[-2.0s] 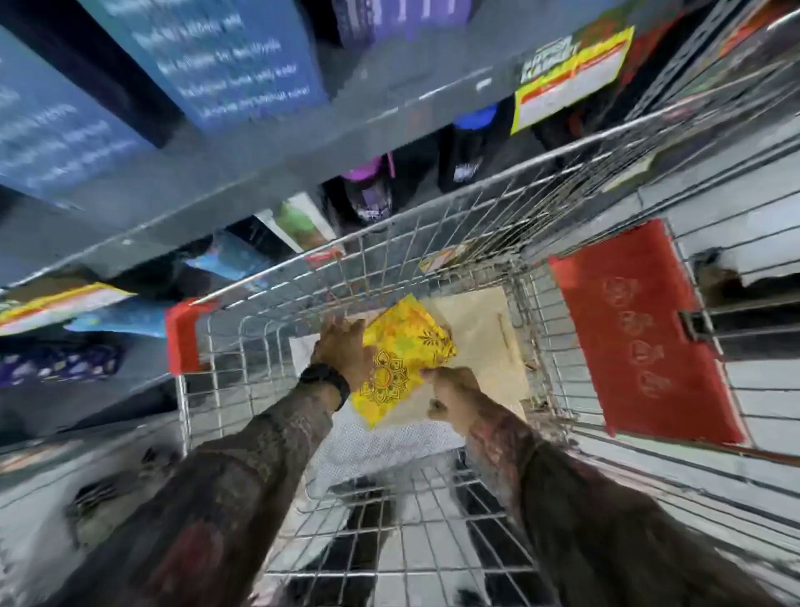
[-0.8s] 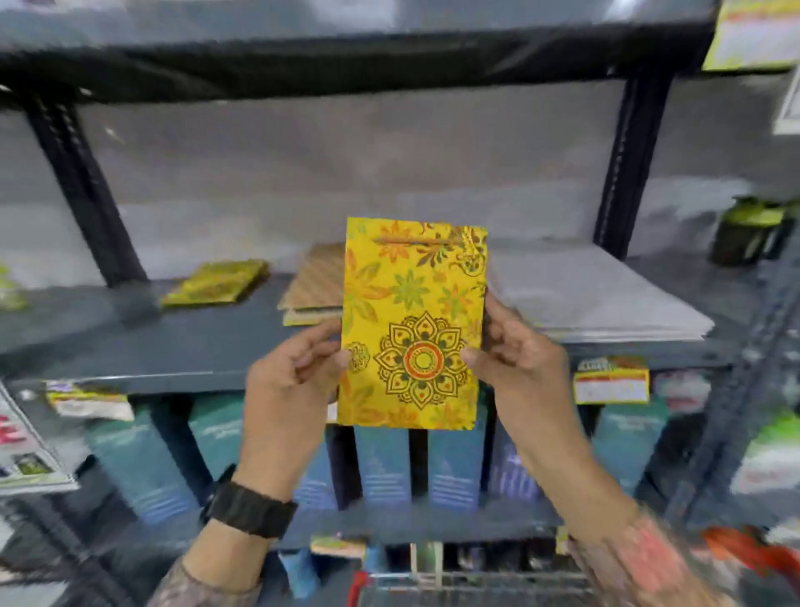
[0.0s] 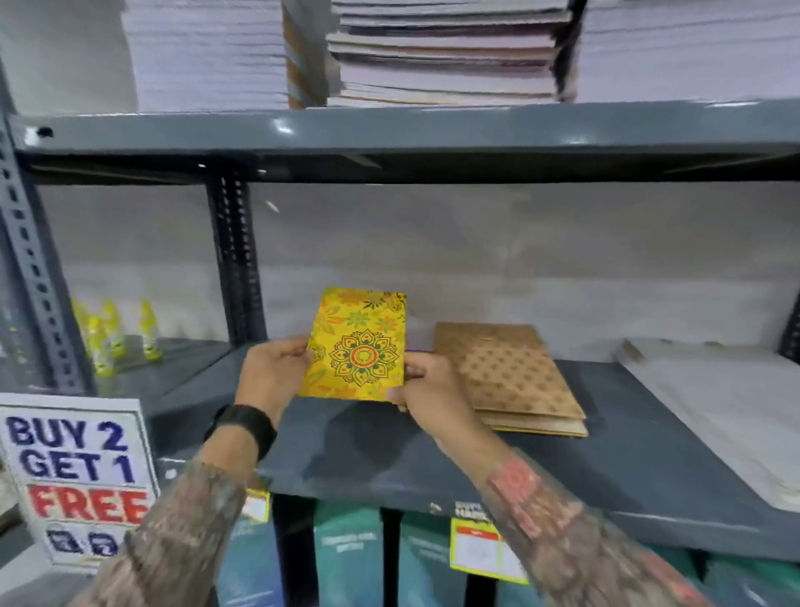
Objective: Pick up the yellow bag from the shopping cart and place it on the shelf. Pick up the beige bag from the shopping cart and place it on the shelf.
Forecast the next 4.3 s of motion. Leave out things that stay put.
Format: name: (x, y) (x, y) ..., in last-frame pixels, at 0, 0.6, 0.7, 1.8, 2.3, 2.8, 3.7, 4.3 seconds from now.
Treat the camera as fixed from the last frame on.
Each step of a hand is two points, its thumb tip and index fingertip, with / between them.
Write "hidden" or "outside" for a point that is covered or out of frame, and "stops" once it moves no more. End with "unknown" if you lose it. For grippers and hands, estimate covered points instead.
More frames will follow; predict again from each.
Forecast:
beige paper bag: outside outside outside outside outside outside (684, 494) (507, 353)
left hand: (313, 360)/(326, 343) (311, 351)/(312, 350) (324, 342)/(314, 326) outside outside outside (522, 514)/(502, 472) (445, 367)/(456, 370)
right hand: (384, 404)/(373, 385) (343, 375)/(366, 358) (357, 371)/(374, 335) outside unknown

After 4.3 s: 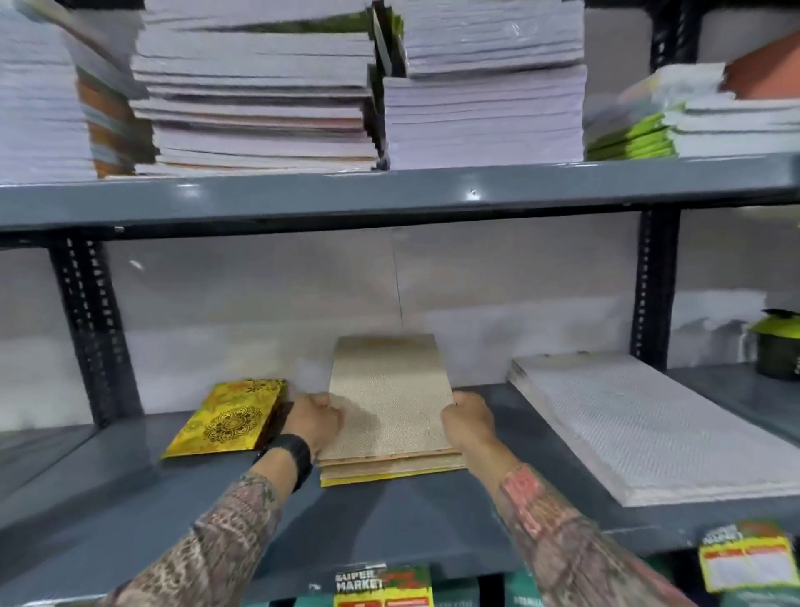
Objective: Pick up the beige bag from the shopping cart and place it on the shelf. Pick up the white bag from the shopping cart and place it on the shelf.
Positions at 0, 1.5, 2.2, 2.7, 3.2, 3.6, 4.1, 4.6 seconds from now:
beige paper bag: (389, 394) hidden hidden (412, 406) stops
white dotted paper bag: outside outside outside outside outside (671, 462) (649, 425) (653, 415)
left hand: (334, 418)/(346, 419) outside outside outside outside (593, 454)/(600, 429) (602, 415)/(590, 414) (687, 458)/(648, 427)
right hand: (452, 419)/(442, 412) outside unknown

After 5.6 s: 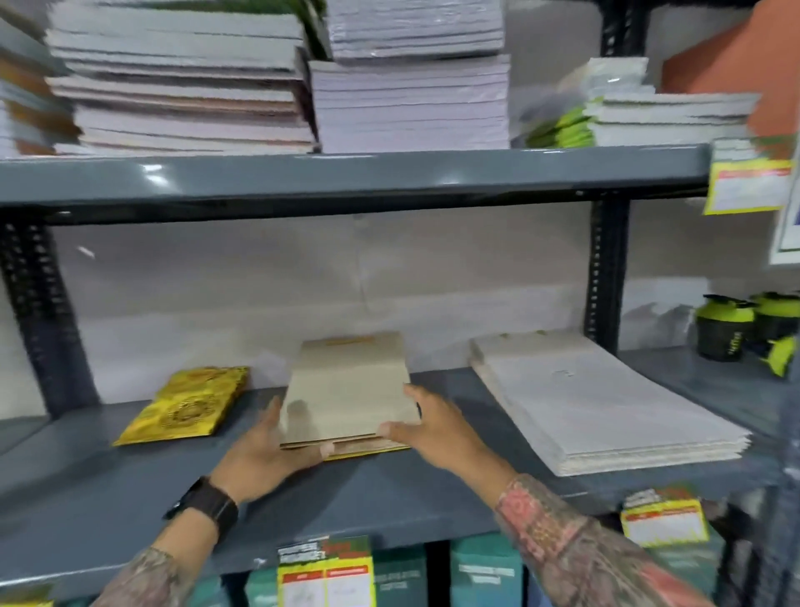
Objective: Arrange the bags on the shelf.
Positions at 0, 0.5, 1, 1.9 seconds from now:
yellow patterned paper bag: (190, 402) (190, 402) (190, 402) (216, 402)
left hand: (331, 453)/(306, 402) (285, 382)/(307, 393) (260, 409)/(233, 373) (141, 431)/(140, 417)
right hand: (378, 428)/(399, 387) (389, 397)/(397, 388) (345, 397)/(377, 347) (168, 417)/(212, 395)

